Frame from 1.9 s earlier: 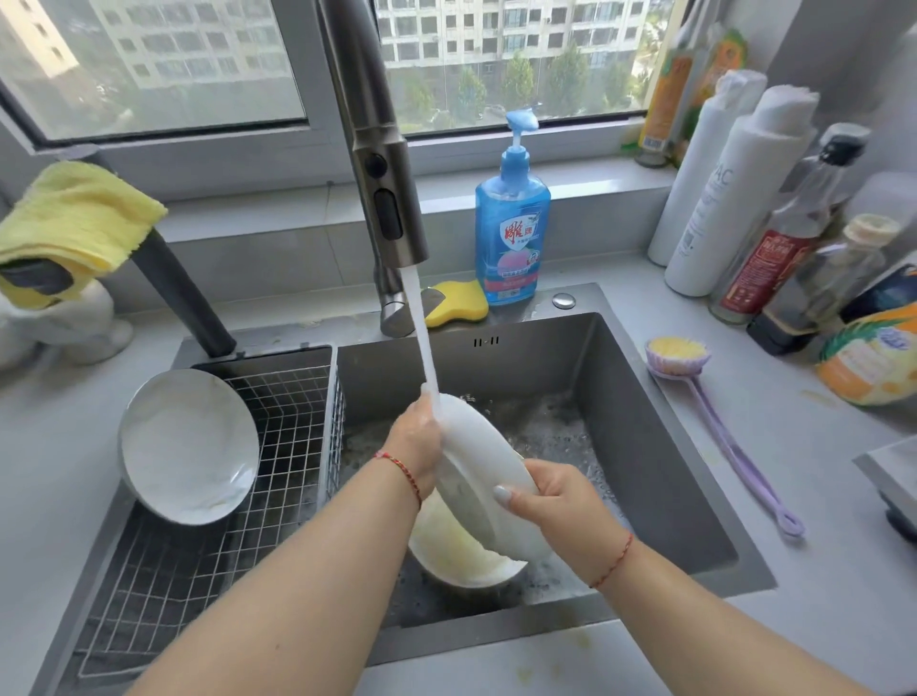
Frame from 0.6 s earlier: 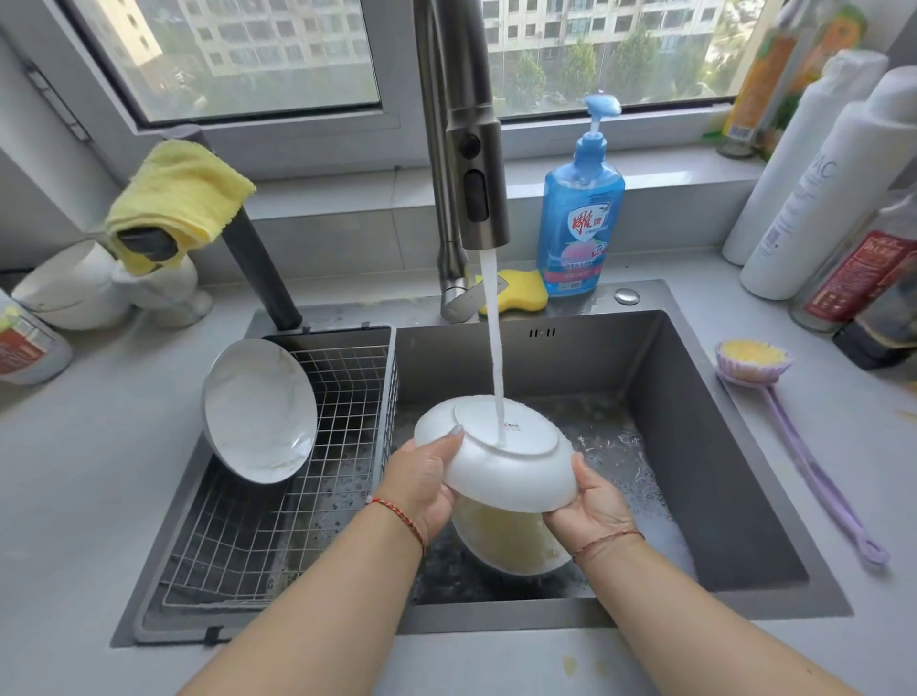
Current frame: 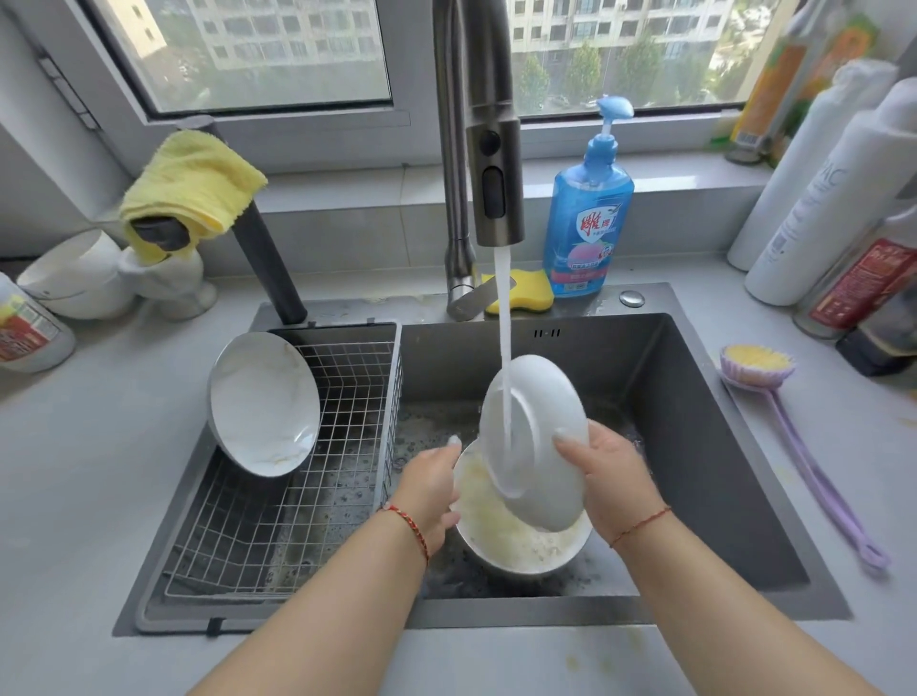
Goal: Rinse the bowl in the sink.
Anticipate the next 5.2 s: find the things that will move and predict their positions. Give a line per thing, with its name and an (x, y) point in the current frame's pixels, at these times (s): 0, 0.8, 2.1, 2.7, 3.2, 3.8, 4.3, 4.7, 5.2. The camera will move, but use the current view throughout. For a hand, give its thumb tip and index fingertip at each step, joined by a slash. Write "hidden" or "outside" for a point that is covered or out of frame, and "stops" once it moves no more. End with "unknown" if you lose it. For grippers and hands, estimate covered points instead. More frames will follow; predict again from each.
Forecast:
white shallow ceramic bowl: (534, 442) (524, 458) (543, 450) (553, 454) (526, 429) (497, 461) (482, 471) (446, 432) (321, 360)
left hand: (463, 440)/(463, 446) (448, 411)/(461, 400) (476, 394)/(492, 389) (497, 367)/(531, 401) (468, 421)/(487, 423) (425, 451)/(425, 459) (435, 454)/(445, 466) (409, 396)/(445, 414) (233, 345)/(308, 335)
right hand: (553, 432)/(542, 426) (456, 451)/(440, 410) (528, 522)/(509, 489) (578, 481)/(565, 461) (591, 418)/(557, 401) (539, 436)/(532, 432) (485, 461)/(477, 445) (420, 437)/(417, 438) (283, 360)/(270, 385)

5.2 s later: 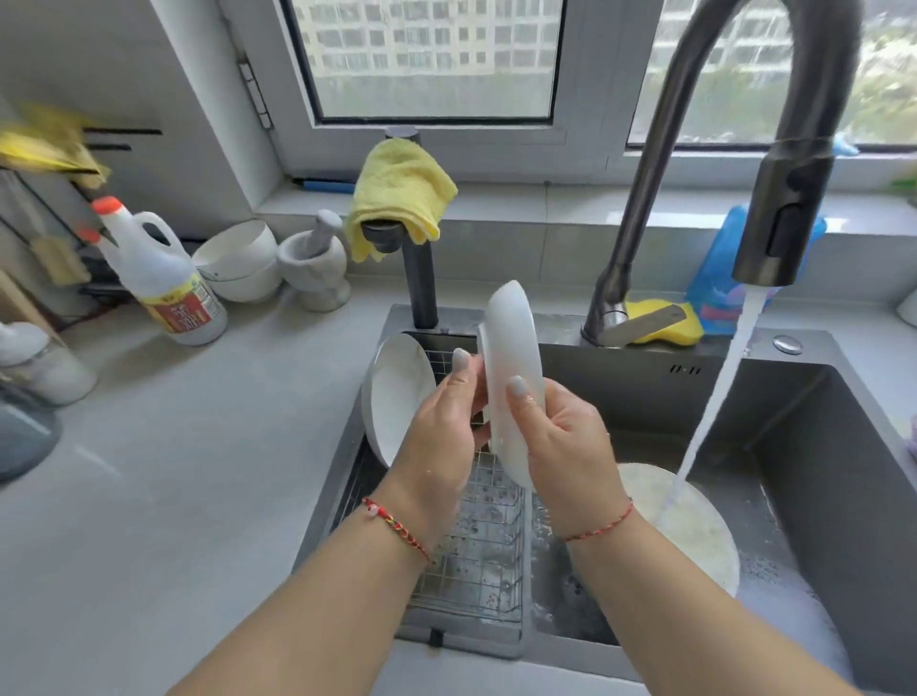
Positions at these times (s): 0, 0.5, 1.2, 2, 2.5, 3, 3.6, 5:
white shallow ceramic bowl: (513, 376) (413, 395) (408, 391) (418, 409) stops
white shallow bowl with sticker mark: (671, 534) (671, 534) (671, 534) (671, 534) (657, 543) (657, 540) (684, 550) (696, 512)
left hand: (467, 355)/(512, 351) (331, 356)/(369, 349) (320, 361)/(359, 372) (553, 427)/(569, 428) (595, 562)/(603, 558) (584, 550)/(593, 562) (604, 543)/(615, 555) (621, 463)/(641, 479)
right hand: (506, 376)/(490, 399) (410, 376)/(394, 387) (378, 387)/(363, 390) (602, 506)/(607, 542) (737, 559)/(732, 559) (754, 582)/(737, 582) (780, 574)/(798, 558) (758, 572)/(717, 532)

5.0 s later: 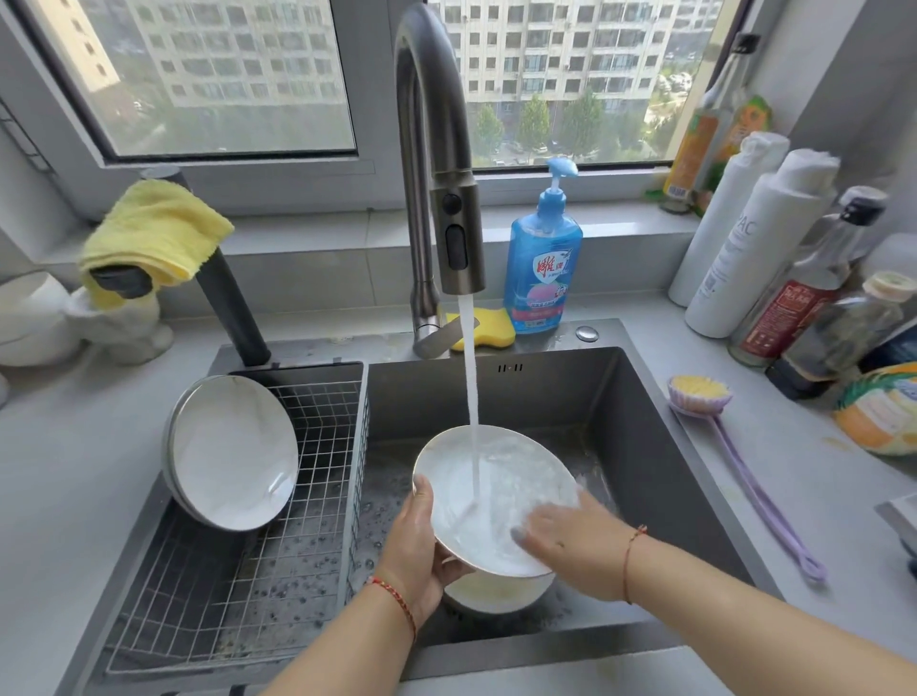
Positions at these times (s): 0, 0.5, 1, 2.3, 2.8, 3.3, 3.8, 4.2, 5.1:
white shallow bowl with sticker mark: (496, 499) (521, 504) (503, 489) (497, 478) (481, 469) (468, 458) (472, 475) (470, 510) (497, 488)
left hand: (422, 468)/(456, 478) (434, 464)/(481, 481) (436, 446)/(462, 469) (438, 449)/(454, 468) (424, 471)/(428, 471) (420, 440)/(428, 443) (419, 521)/(430, 506) (430, 488)/(438, 501) (413, 442)/(457, 446)
right hand: (547, 541)/(520, 513) (465, 466)/(458, 443) (536, 578)/(513, 552) (541, 491)/(510, 474) (551, 479)/(528, 451) (535, 454)/(513, 449) (514, 455)/(500, 445) (472, 518)/(463, 508) (466, 464)/(458, 425)

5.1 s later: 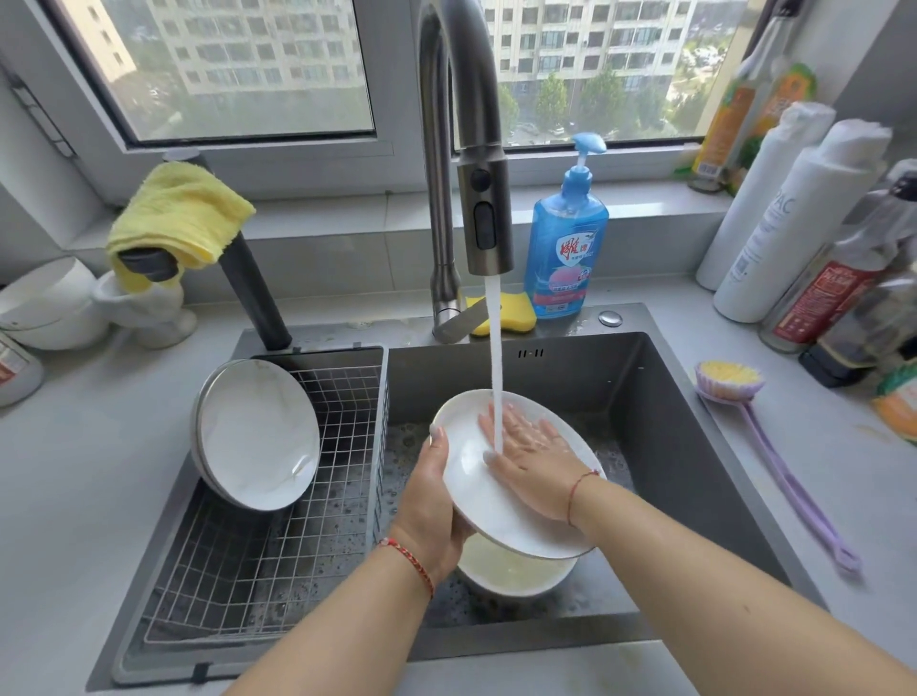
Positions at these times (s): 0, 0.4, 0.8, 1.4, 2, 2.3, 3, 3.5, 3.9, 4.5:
white shallow bowl with sticker mark: (519, 474) (476, 463) (458, 463) (433, 438) (297, 420) (280, 419) (270, 421) (271, 436) stops
white shallow ceramic bowl: (516, 565) (516, 565) (516, 565) (516, 565) (516, 565) (516, 565) (516, 565) (516, 565) (492, 504) (510, 506)
left hand: (435, 427)/(479, 430) (414, 414)/(434, 413) (403, 405)/(435, 421) (328, 415)/(364, 412) (139, 426)/(182, 410) (143, 422)/(186, 407) (123, 423)/(187, 411) (290, 406)/(315, 405) (443, 524)/(451, 529) (453, 538)/(453, 541)
right hand: (488, 449)/(480, 410) (480, 549)/(474, 507) (464, 500)/(454, 501) (421, 456)/(408, 451) (264, 422)/(249, 429) (243, 428)/(240, 442) (214, 429)/(189, 433) (344, 476)/(341, 499) (553, 499)/(562, 515) (596, 526)/(579, 522)

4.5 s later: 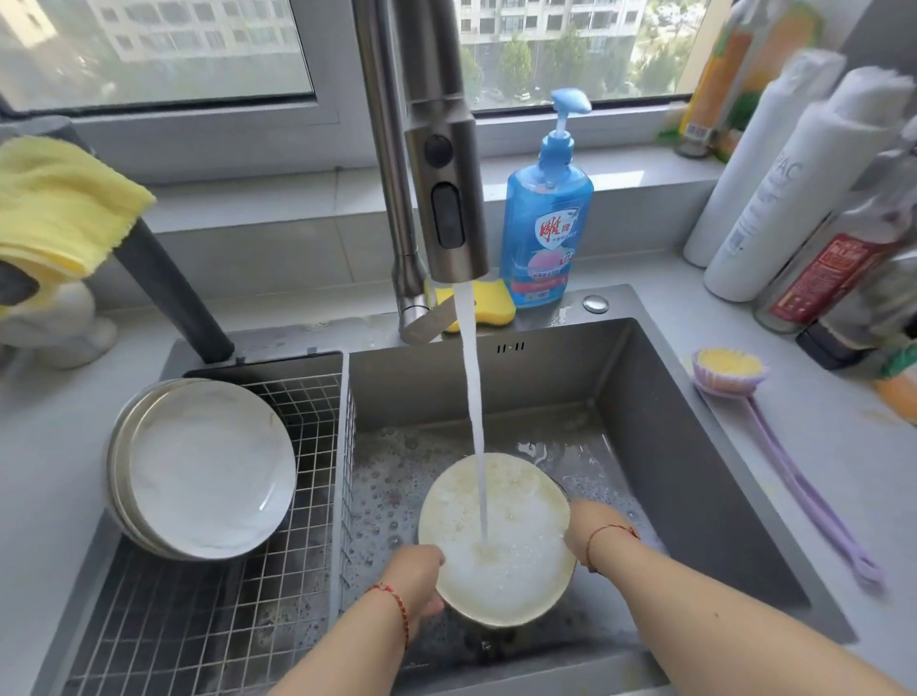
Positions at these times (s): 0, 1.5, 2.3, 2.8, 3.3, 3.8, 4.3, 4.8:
white shallow ceramic bowl: (497, 538) (490, 489) (493, 511) (505, 495) (533, 526) (505, 475) (481, 483) (497, 508)
left hand: (436, 565)/(435, 568) (414, 484)/(439, 476) (421, 486)/(438, 482) (457, 467)/(475, 479) (469, 451)/(487, 465) (435, 469)/(444, 479) (416, 479)/(422, 475) (430, 544)/(435, 526)
right hand: (590, 534)/(571, 527) (482, 576)/(462, 554) (522, 587)/(521, 544) (514, 543)/(514, 539) (532, 535)/(546, 549) (555, 466)/(538, 454) (549, 486)/(530, 476) (553, 494)/(538, 489)

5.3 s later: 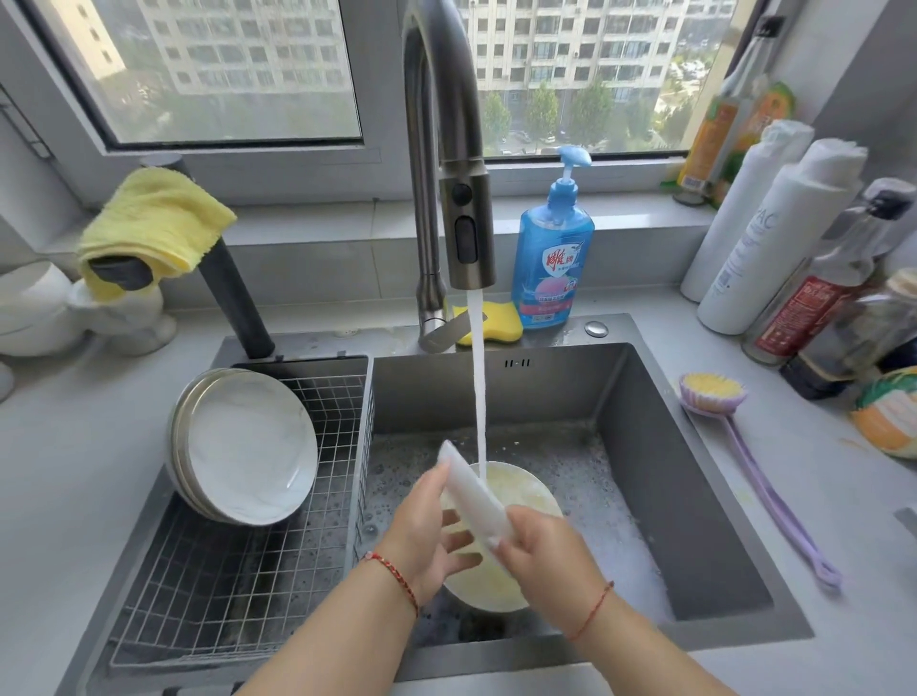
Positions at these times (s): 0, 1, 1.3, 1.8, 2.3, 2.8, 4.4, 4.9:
white shallow ceramic bowl: (479, 498) (471, 501) (504, 491) (534, 508) (521, 479) (472, 515) (240, 414) (236, 427)
left hand: (451, 455)/(471, 484) (420, 489)/(441, 467) (455, 465)/(476, 470) (489, 434)/(496, 442) (458, 467)/(473, 474) (423, 508)/(424, 517) (150, 446)/(171, 445) (149, 438)/(179, 433)
right hand: (491, 529)/(508, 550) (484, 499)/(490, 462) (480, 589)/(470, 549) (550, 551)/(553, 551) (566, 479)/(540, 460) (502, 500)/(485, 490) (217, 433)/(226, 427) (202, 440)/(196, 452)

